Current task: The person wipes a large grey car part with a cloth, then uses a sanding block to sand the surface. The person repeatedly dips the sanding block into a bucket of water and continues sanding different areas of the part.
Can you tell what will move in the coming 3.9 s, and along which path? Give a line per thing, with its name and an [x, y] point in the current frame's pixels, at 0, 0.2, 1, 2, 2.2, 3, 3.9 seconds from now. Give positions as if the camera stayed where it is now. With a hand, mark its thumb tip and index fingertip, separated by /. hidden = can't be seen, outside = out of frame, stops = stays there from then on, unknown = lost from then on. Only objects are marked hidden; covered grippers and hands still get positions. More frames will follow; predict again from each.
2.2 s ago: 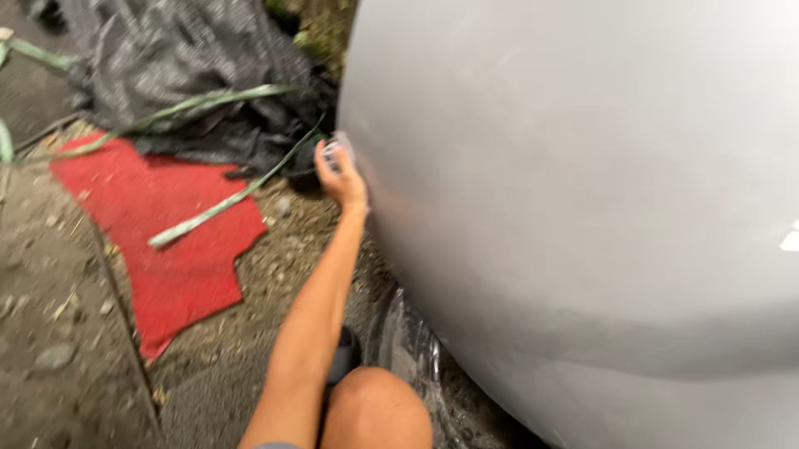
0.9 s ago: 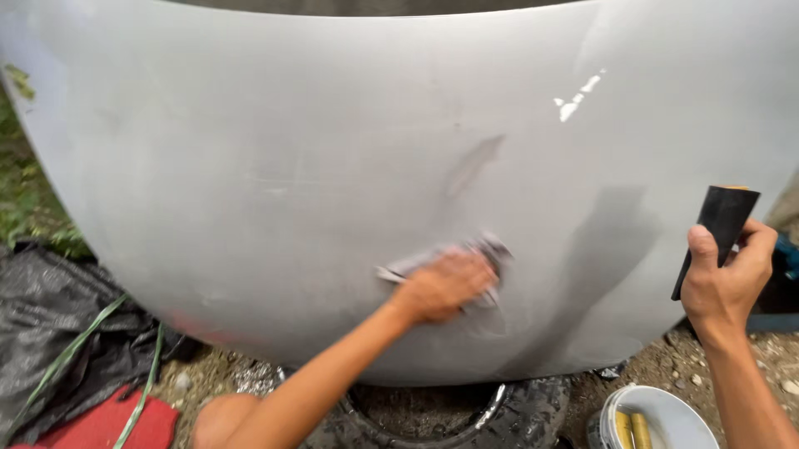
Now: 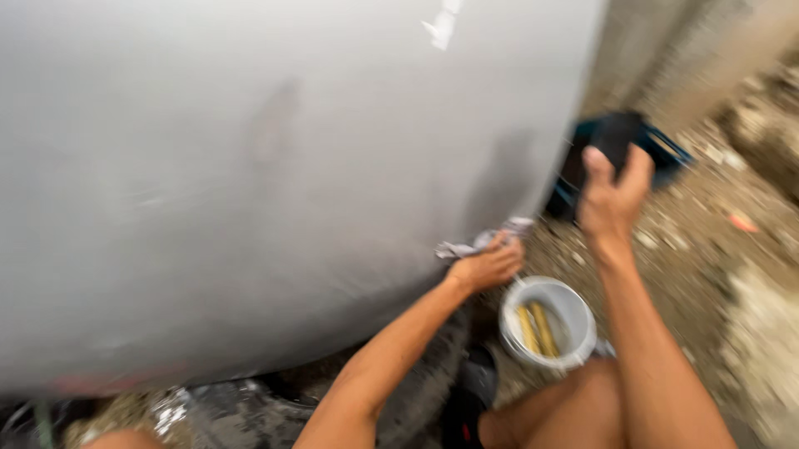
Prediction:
grey-white wiping cloth: [491, 242] [553, 269] [494, 325] hidden hidden hidden hidden
black and yellow sanding block: [608, 160] [625, 166] [448, 127] [347, 63] [273, 143] [242, 255] [247, 267]
left hand: [508, 267]/[526, 250] [573, 302]/[597, 281] [282, 256]/[285, 227] [191, 291]/[152, 232] [190, 289]/[153, 231] [224, 301]/[215, 281] [270, 280]/[237, 264]
right hand: [592, 151]/[613, 146] [612, 161]/[620, 158] [430, 138]/[450, 99] [329, 87]/[325, 43] [278, 167]/[258, 133] [246, 276]/[242, 231] [268, 256]/[280, 254]

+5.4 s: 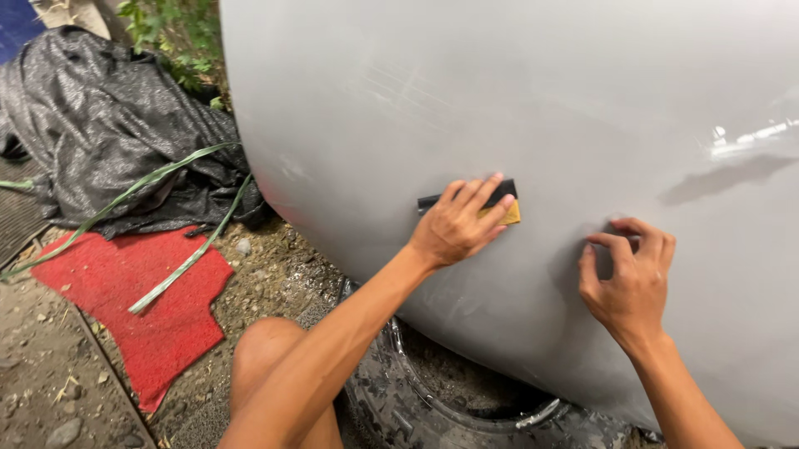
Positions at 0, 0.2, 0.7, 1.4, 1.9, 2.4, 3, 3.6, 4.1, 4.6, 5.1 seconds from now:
black and yellow sanding block: [474, 206] [471, 206] [466, 209] [457, 200] [460, 208] [464, 213] [464, 217] [460, 199] [436, 189] [474, 199] [414, 125]
left hand: [504, 227]/[510, 195] [498, 226]/[504, 197] [490, 232]/[501, 205] [484, 227]/[496, 201] [488, 226]/[498, 200] [489, 231]/[502, 203] [491, 232]/[500, 205] [491, 219]/[500, 190] [462, 211]/[468, 189] [491, 212]/[504, 202] [458, 118]/[446, 108]
right hand: [590, 248]/[593, 240] [588, 250]/[591, 240] [589, 252]/[591, 242] [590, 252]/[591, 240] [589, 253]/[591, 239] [590, 254]/[592, 241] [590, 254]/[593, 240] [592, 253]/[594, 238] [594, 251]/[597, 235] [658, 253]/[685, 241] [667, 266]/[703, 242]

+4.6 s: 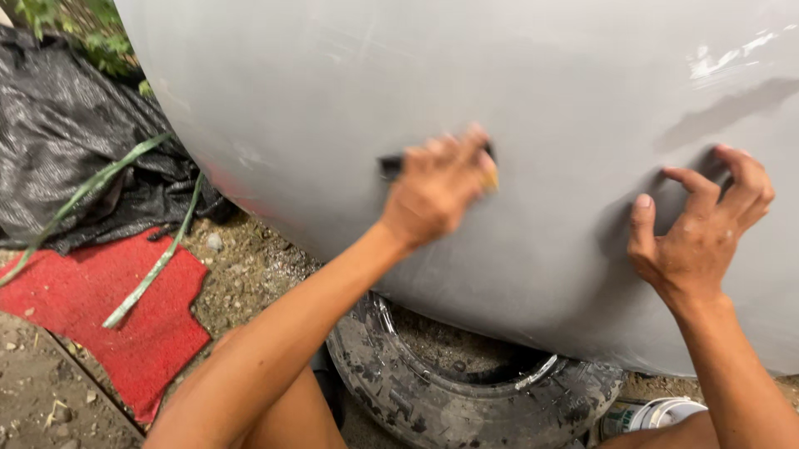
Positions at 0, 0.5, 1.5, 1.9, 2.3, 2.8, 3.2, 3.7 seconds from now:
black and yellow sanding block: [442, 168] [361, 92] [490, 214] [489, 212] [487, 209] [486, 208] [482, 212] [354, 144]
left hand: [462, 181]/[475, 169] [411, 76]/[395, 66] [514, 241]/[536, 222] [516, 244]/[533, 225] [514, 240]/[531, 224] [510, 242]/[529, 224] [499, 234]/[527, 221] [392, 158]/[384, 115]
right hand: [645, 205]/[673, 189] [654, 218]/[693, 188] [617, 204]/[660, 172] [585, 218]/[619, 155] [696, 142]/outside [613, 184]/[674, 121] [657, 144]/[753, 85] [429, 80]/[495, 1]

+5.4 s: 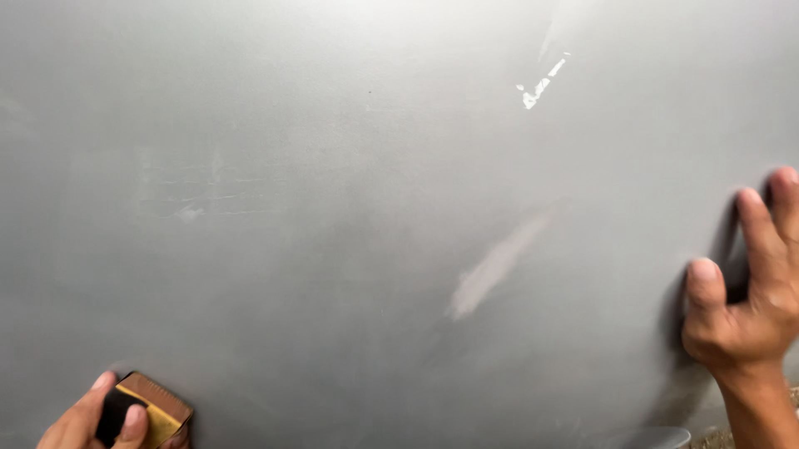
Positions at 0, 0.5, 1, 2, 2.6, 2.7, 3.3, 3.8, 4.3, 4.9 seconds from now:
black and yellow sanding block: hidden hidden hidden [417, 189] [543, 277] [461, 207] [546, 288] [296, 113] [173, 311] [362, 383]
right hand: [698, 257]/[745, 196] [721, 267]/[755, 217] [710, 260]/[775, 188] [644, 323]/[664, 266] [636, 318]/[656, 264] [634, 317]/[654, 265] [630, 314]/[652, 264] [627, 313]/[646, 261] stops

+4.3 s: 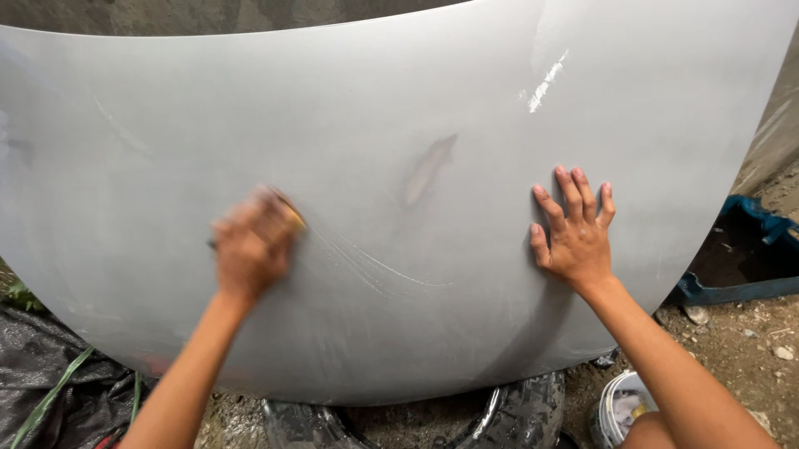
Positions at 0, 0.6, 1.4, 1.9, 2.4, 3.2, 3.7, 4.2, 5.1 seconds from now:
black and yellow sanding block: [260, 224] [368, 282] [290, 292] [394, 289] [119, 274] [252, 286] [136, 322] [127, 316] [160, 284]
left hand: [287, 228]/[294, 213] [380, 298]/[403, 291] [294, 293]/[312, 299] [410, 280]/[408, 273] [138, 259]/[117, 258] [280, 290]/[285, 282] [157, 314]/[132, 311] [150, 307]/[124, 315] [181, 275]/[157, 277]
right hand: [535, 225]/[538, 187] [536, 224]/[539, 188] [545, 218]/[551, 183] [547, 220]/[553, 184] [545, 217]/[555, 182] [559, 193]/[588, 151] [405, 162]/[465, 118] [255, 299]/[250, 242] [411, 197]/[455, 149]

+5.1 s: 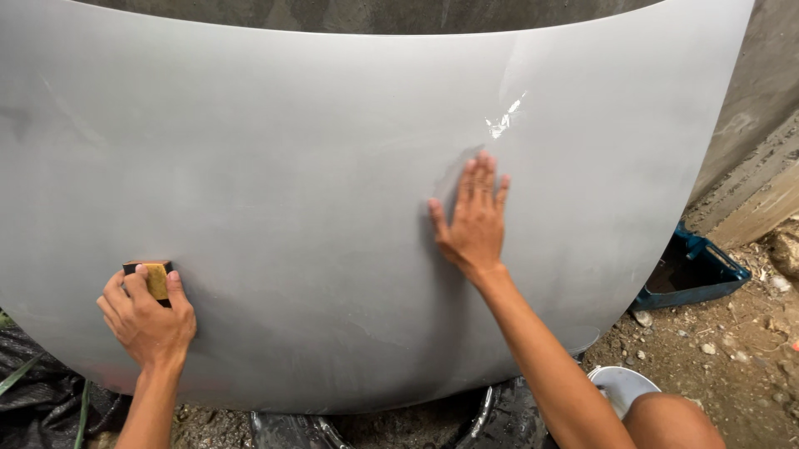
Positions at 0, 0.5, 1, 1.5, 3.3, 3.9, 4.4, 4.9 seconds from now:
black and yellow sanding block: [149, 284] [151, 283] [151, 282] [146, 283] [224, 254] [124, 212] [165, 245] [171, 233]
left hand: [173, 275]/[144, 277] [175, 271]/[148, 277] [176, 269]/[150, 276] [168, 277]/[147, 278] [253, 251]/[243, 234] [158, 198]/[133, 185] [191, 225]/[174, 207] [201, 227]/[184, 209]
right hand: [431, 202]/[474, 160] [373, 242]/[381, 190] [479, 188]/[523, 158] [456, 303]/[428, 282] [573, 246]/[602, 229] [463, 249]/[492, 212] unknown

